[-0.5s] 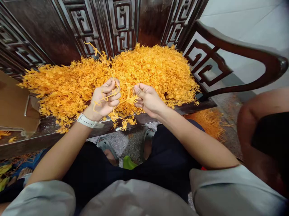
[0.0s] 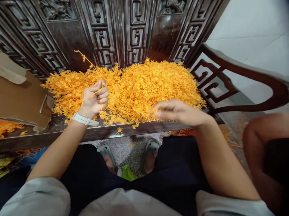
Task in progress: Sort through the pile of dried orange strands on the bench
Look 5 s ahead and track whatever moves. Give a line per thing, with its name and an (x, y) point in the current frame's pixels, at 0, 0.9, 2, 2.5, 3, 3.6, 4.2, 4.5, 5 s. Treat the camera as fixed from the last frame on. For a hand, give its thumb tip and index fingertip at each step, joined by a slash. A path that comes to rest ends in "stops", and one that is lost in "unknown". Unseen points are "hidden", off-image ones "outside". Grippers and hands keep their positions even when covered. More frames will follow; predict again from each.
orange branching sprig with long stem: (100, 81) (134, 95) (98, 68) (100, 58) (89, 59) (112, 83) (137, 93) (145, 94) (120, 74)
left hand: (101, 84)/(100, 84) (131, 87)/(137, 90) (104, 75)/(101, 75) (100, 64)/(98, 67) (89, 67)/(86, 72) (98, 71)/(109, 84) (149, 92)/(142, 96) (150, 99)/(143, 99) (130, 92)/(125, 91)
right hand: (162, 113)/(163, 116) (148, 79)/(148, 92) (190, 69)/(191, 80) (136, 101)/(138, 102) (123, 137)/(125, 137) (132, 100)/(129, 105) (151, 85)/(156, 93) (153, 81)/(156, 89) (169, 72)/(167, 80)

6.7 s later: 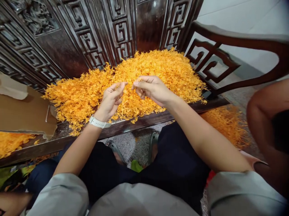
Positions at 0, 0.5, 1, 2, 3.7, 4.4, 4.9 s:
orange branching sprig with long stem: (126, 89) (127, 95) (109, 80) (115, 100) (152, 96) (136, 94) (106, 77)
left hand: (126, 84)/(126, 86) (131, 87)/(126, 93) (112, 79)/(109, 86) (116, 94)/(112, 101) (151, 96)/(154, 93) (135, 83)/(135, 89) (108, 75)/(107, 77)
right hand: (131, 83)/(135, 90) (124, 96)/(133, 104) (135, 78)/(133, 78) (138, 80)/(139, 80) (197, 142)/(194, 141) (154, 105)/(150, 108) (129, 112)/(131, 106)

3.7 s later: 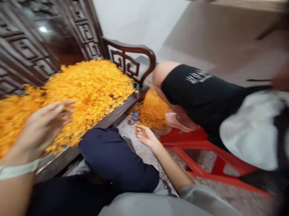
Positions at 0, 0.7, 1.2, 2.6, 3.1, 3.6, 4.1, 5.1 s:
orange branching sprig with long stem: (71, 108) (55, 112) (2, 109) hidden (14, 107) (56, 115) (15, 95) hidden
left hand: (69, 109)/(74, 105) (47, 103)/(51, 108) (7, 105)/(3, 108) unknown
right hand: (137, 125)/(137, 125) (75, 116)/(78, 119) (52, 134)/(59, 125) (58, 65)/(62, 73) (36, 98)/(48, 100) (47, 153)/(65, 156) (44, 92)/(63, 104) (155, 122)/(152, 123)

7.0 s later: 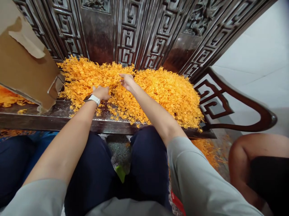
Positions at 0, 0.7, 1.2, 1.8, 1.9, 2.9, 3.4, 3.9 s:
bushy orange branching sprig: hidden (144, 71) (172, 67) (274, 71) (247, 72) (171, 99) (172, 98) (157, 98)
left hand: (111, 97)/(108, 92) (130, 79)/(128, 68) (114, 82)/(107, 75) (181, 92)/(178, 81) (192, 102)/(187, 91) (168, 103)/(167, 99) (170, 93)/(166, 100) (159, 90)/(156, 91)
right hand: (121, 77)/(120, 75) (153, 71)/(154, 67) (199, 63)/(204, 59) outside (284, 66)/(257, 63) (173, 98)/(176, 100) (177, 92)/(181, 92) (198, 81)/(194, 87)

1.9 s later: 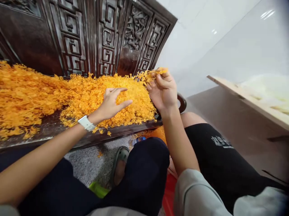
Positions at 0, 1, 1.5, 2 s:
bushy orange branching sprig: (148, 76) (119, 100) (121, 100) (107, 101)
left hand: (129, 100)/(126, 92) (117, 104)/(115, 101) (116, 95)/(114, 102) (106, 94)/(104, 95)
right hand: (158, 71)/(152, 70) (121, 100)/(125, 101) (126, 94)/(128, 93) (134, 84)/(135, 89)

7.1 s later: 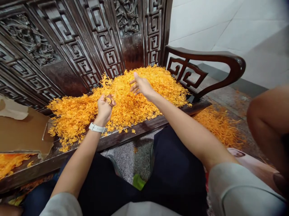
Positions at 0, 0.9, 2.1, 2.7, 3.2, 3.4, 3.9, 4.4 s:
bushy orange branching sprig: (107, 91) (99, 95) (123, 112) (106, 103) (106, 104) (107, 104) (99, 114) (101, 117)
left hand: (113, 95)/(109, 98) (95, 94)/(98, 100) (115, 99)/(113, 109) (100, 99)/(101, 106) (102, 107)/(104, 114) (102, 107)/(103, 114) (95, 106)/(97, 112) (100, 105)/(102, 111)
right hand: (133, 73)/(133, 84) (160, 67)/(157, 80) (115, 90)/(121, 93) (106, 92)/(113, 99) (111, 87)/(117, 94) (113, 86)/(118, 94) (132, 73)/(134, 77) (119, 88)/(113, 88)

